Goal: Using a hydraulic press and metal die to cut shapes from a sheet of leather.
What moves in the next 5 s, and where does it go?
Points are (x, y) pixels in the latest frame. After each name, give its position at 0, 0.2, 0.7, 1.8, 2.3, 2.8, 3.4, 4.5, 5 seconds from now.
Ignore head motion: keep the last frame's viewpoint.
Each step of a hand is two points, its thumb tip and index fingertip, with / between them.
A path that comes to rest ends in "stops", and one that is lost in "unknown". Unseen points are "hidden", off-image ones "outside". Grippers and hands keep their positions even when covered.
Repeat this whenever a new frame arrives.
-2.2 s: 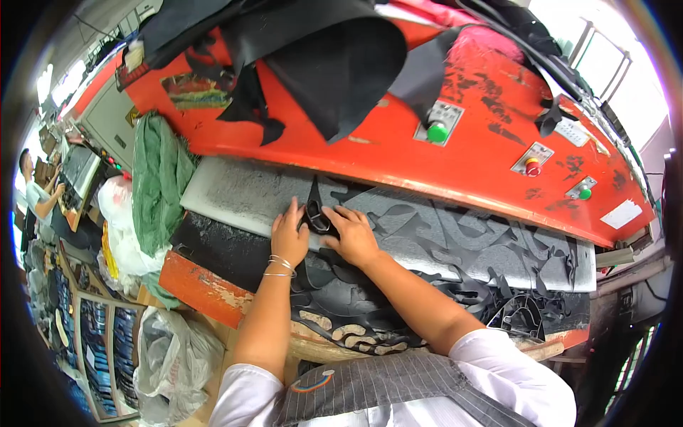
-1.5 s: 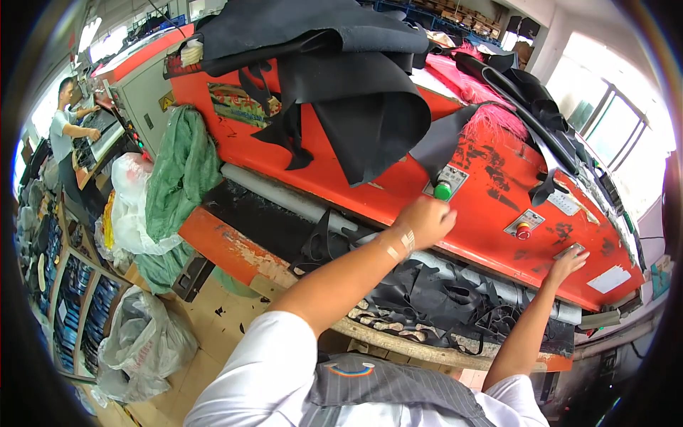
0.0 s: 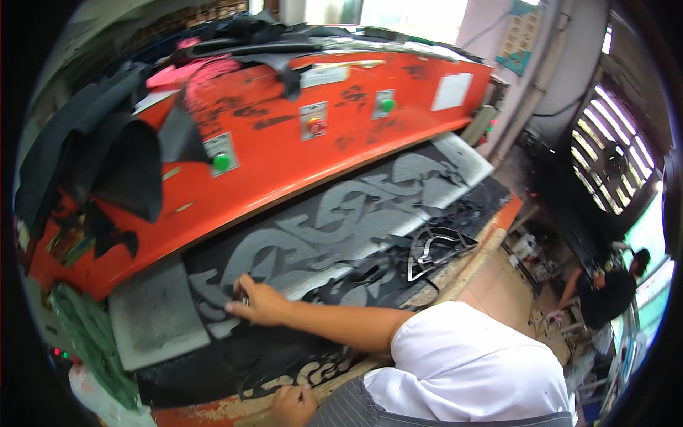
small metal cutting die: (243, 298) (267, 338) hidden hidden hidden (495, 199) stops
black leather sheet: (326, 246) (326, 246) (326, 246) (326, 246) (320, 235) (326, 248) (334, 229) (339, 224) (335, 241)
left hand: (308, 391)/(304, 394) (292, 375)/(287, 375) (418, 301)/(407, 304) outside outside (166, 269)/(161, 286) (169, 270)/(159, 284) (365, 266)/(344, 242) (409, 332)/(385, 322)
right hand: (226, 312)/(234, 294) (260, 349)/(267, 332) (416, 255)/(413, 252) (585, 398)/(594, 370) (457, 150)/(464, 148) (441, 157)/(440, 153) (458, 170)/(451, 164) (419, 219)/(416, 198) (476, 229)/(477, 226)

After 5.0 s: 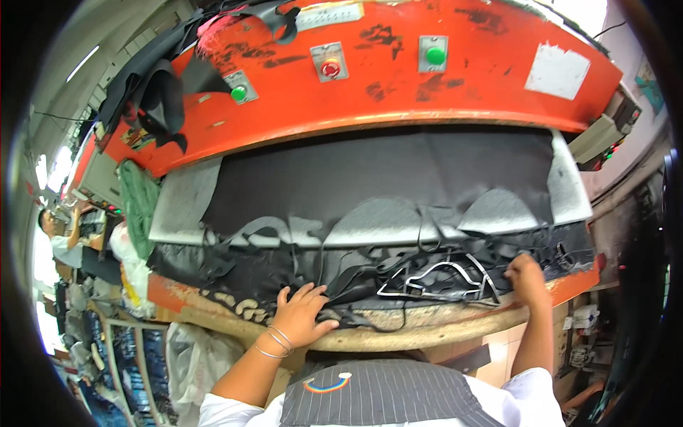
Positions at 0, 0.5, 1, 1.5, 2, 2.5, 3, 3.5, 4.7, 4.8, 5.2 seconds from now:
large curved metal cutting die: (442, 280) (427, 283) (380, 322) (278, 281) (276, 279) (218, 196) (235, 196) (241, 194) hidden hidden hidden
sliding press table with white cutting board: (374, 224) (374, 224) (374, 224) (374, 224) (374, 224) (374, 224) (374, 224) (374, 224) (374, 224) (374, 224) (294, 256)
left hand: (333, 326)/(324, 302) (283, 275)/(277, 250) (201, 292)/(214, 283) (237, 210)/(236, 188) (224, 256)/(221, 228) (219, 255)/(218, 233) (225, 192)/(216, 171) (225, 192)/(221, 168) (246, 309)/(243, 314) (245, 327)/(243, 330) (243, 323)/(242, 325)
right hand: (503, 276)/(508, 274) (434, 309)/(437, 298) (413, 361)/(411, 345) (297, 318)/(313, 290) (281, 339)/(301, 307) (253, 228)/(245, 206) (268, 220)/(271, 189) (271, 217)/(280, 199) (505, 186)/(554, 163) (408, 193)/(462, 156) (169, 232)/(150, 230)

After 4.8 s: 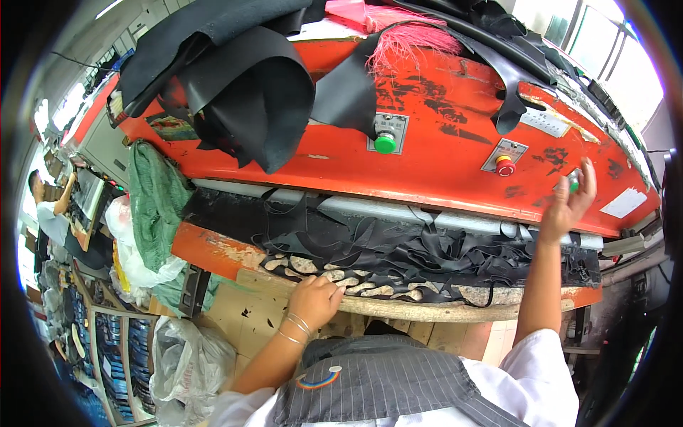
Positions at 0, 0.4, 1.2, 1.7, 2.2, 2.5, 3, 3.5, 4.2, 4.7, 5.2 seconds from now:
large curved metal cutting die: hidden hidden (346, 142) (367, 161) (372, 159) (372, 161) (406, 183) (406, 183) (406, 183) (376, 161) (373, 164)
sliding press table with white cutting board: (384, 240) (383, 229) (369, 218) (369, 218) (369, 218) (369, 218) (369, 218) (369, 218) (399, 233) stops
left hand: (347, 287)/(337, 292) (340, 283)/(333, 287) (314, 201)/(313, 187) (320, 173)/(317, 168) (321, 170)/(319, 166) (317, 171)/(315, 169) (407, 151)/(402, 155) (355, 285)/(335, 288) (333, 278)/(327, 277) (343, 147)/(339, 146) (343, 149)/(346, 142)
right hand: (561, 177)/(583, 167) (363, 158)/(348, 148) (363, 124)/(361, 122) (392, 161)/(398, 159) (403, 202)/(412, 175) (401, 203)/(411, 177) (582, 172)/(581, 175) (429, 280)/(443, 256) (367, 319)/(368, 305) (330, 259)/(328, 241) (326, 234)/(333, 220)

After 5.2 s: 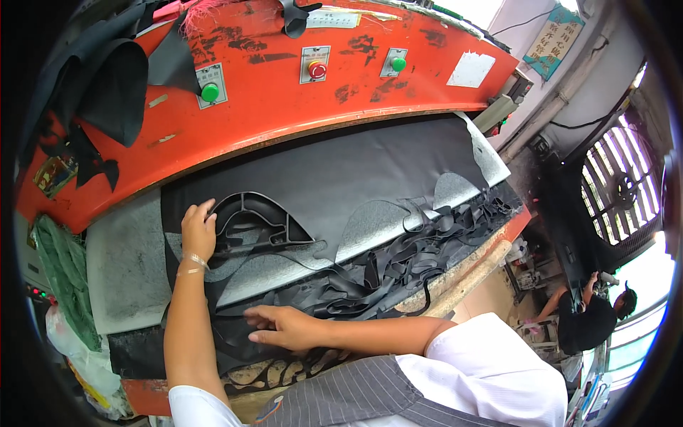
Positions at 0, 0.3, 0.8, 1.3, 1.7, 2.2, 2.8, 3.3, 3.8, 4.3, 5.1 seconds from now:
large curved metal cutting die: (254, 224) (300, 251) (333, 170) (337, 197) (335, 196) (335, 198) hidden hidden (347, 223) (367, 166) (368, 172)
sliding press table with white cutting board: (309, 246) (309, 246) (309, 246) (309, 246) (309, 246) (309, 246) (309, 246) (330, 265) (316, 260) (343, 245) (343, 245)
left hand: (213, 218)/(211, 206) (221, 317)/(218, 305) (332, 240)/(305, 232) (332, 238)/(317, 228) (329, 238)/(317, 227) (330, 238)/(318, 230) (251, 200)/(244, 222) (411, 357)/(399, 353) (407, 335)/(392, 341) (347, 254)/(336, 240) (313, 205)/(309, 201)
right hand: (254, 338)/(249, 312) (276, 346)/(269, 281) (363, 236)/(343, 192) (369, 227)/(347, 203) (369, 218)/(371, 194) (370, 219)/(376, 198) (483, 111)/(502, 103) (434, 347)/(426, 329) (373, 242)/(362, 238) (350, 140)/(348, 136) (405, 177)/(398, 156)

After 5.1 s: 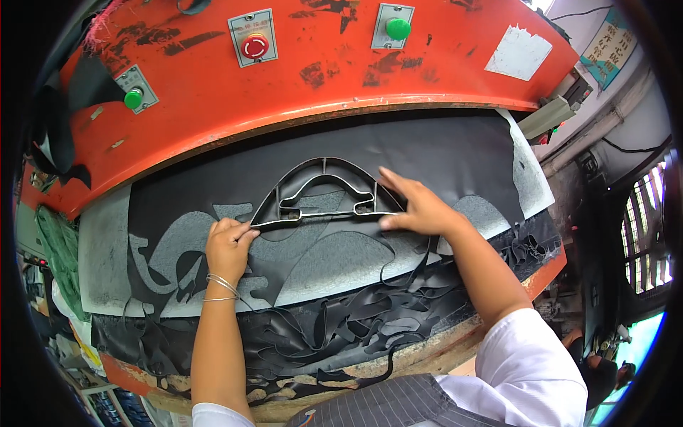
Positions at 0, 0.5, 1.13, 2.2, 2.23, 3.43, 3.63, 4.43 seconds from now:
large curved metal cutting die: (326, 195) (325, 189) (343, 210) (343, 210) (343, 210) (243, 319) hidden hidden
sliding press table with white cutting board: (320, 262) (320, 262) (320, 262) (336, 295) (330, 279) (467, 296) stops
left hand: (254, 232)/(250, 225) (253, 226)/(249, 221) (118, 239)/(126, 239) (343, 399)/(333, 399) (342, 393)/(332, 394) (331, 355)/(333, 333) (323, 374)/(330, 353) (196, 372)/(200, 348)
right hand: (383, 207)/(381, 173) (389, 218)/(385, 181) (447, 173)/(470, 142) (398, 385)/(398, 364) (392, 370)/(394, 342) (276, 369)/(279, 343) (240, 376)/(249, 347) (269, 356)/(282, 332)

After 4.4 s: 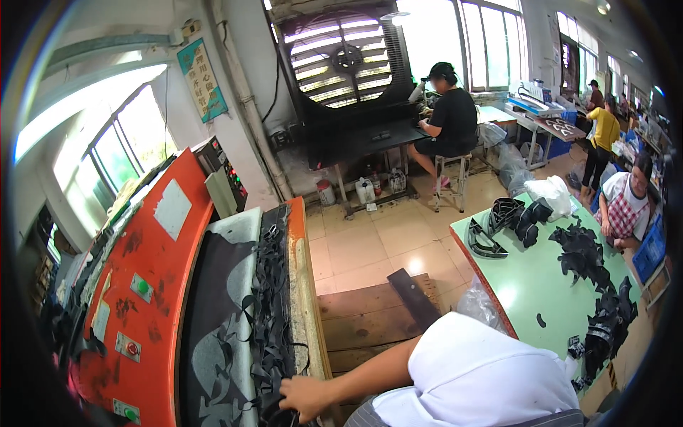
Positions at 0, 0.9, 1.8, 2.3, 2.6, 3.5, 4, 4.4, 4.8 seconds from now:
bunch of arch-shaped black leather cutouts: (280, 411) (259, 377) (414, 320) (562, 251) (564, 269) stops
left hand: outside outside (416, 312)/(414, 302) (448, 287)/(447, 286) (429, 301)/(420, 309) (278, 355)/(262, 364) (255, 339)/(240, 341) (253, 315)/(238, 314) (261, 288)/(248, 283)
right hand: (300, 418)/(288, 406) (294, 397)/(281, 383) (451, 304)/(448, 292) (564, 243)/(571, 228) (486, 266)/(484, 259) (421, 318)/(417, 315) (326, 277)/(317, 274) (277, 254)/(261, 258) (275, 228)/(277, 236)

